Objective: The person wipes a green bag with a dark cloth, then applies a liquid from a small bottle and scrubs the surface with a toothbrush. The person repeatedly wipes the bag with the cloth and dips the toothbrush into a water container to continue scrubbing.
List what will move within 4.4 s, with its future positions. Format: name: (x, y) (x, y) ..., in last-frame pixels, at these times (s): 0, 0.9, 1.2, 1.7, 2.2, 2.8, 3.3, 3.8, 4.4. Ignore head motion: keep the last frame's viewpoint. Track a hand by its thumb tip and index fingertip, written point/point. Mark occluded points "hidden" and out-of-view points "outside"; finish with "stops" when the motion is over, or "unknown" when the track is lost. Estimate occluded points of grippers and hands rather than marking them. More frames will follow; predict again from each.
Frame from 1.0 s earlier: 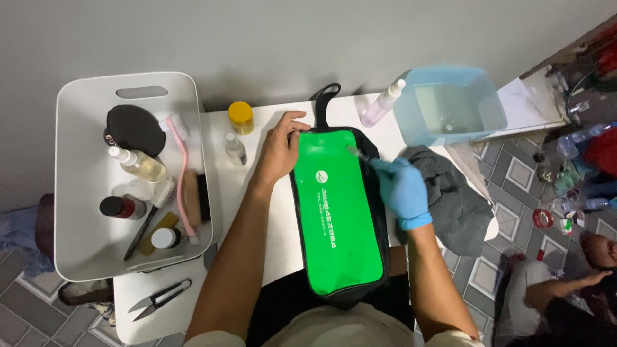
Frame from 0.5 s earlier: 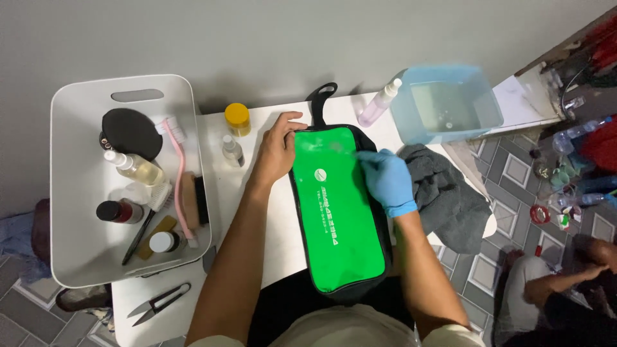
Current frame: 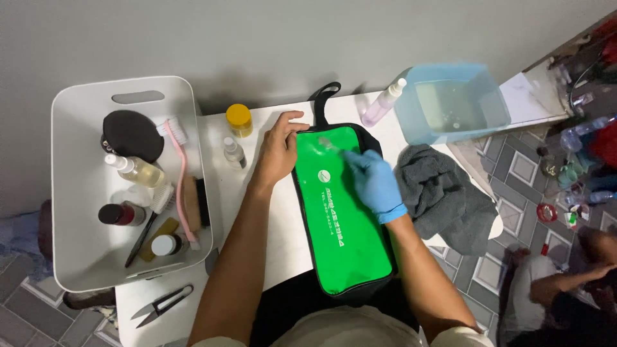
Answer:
small scrubbing toothbrush: (341, 151) (360, 145) (366, 149) (343, 152) (318, 156) (326, 172) (344, 162) (345, 178) (367, 181)
right hand: (353, 168)/(343, 158) (371, 162)/(362, 153) (379, 161)/(370, 154) (353, 165)/(344, 159) (331, 171)/(317, 159) (335, 181)/(320, 175) (358, 176)/(348, 169) (356, 191)/(345, 184) (380, 194)/(368, 185)

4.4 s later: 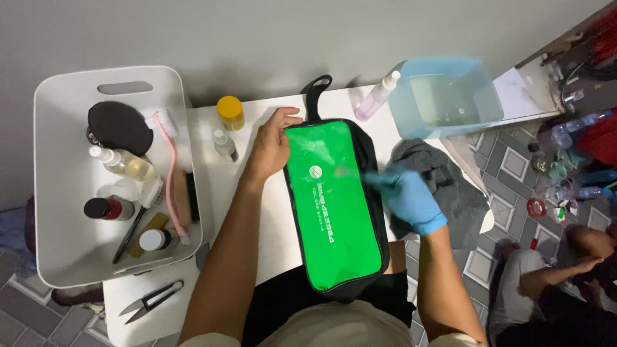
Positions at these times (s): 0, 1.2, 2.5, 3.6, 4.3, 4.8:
small scrubbing toothbrush: (361, 175) (363, 147) (364, 140) (320, 147) (318, 179) (310, 191)
right hand: (374, 190)/(362, 180) (376, 159)/(367, 151) (378, 149)/(370, 142) (329, 157)/(318, 153) (337, 184)/(326, 179) (330, 197)/(312, 190)

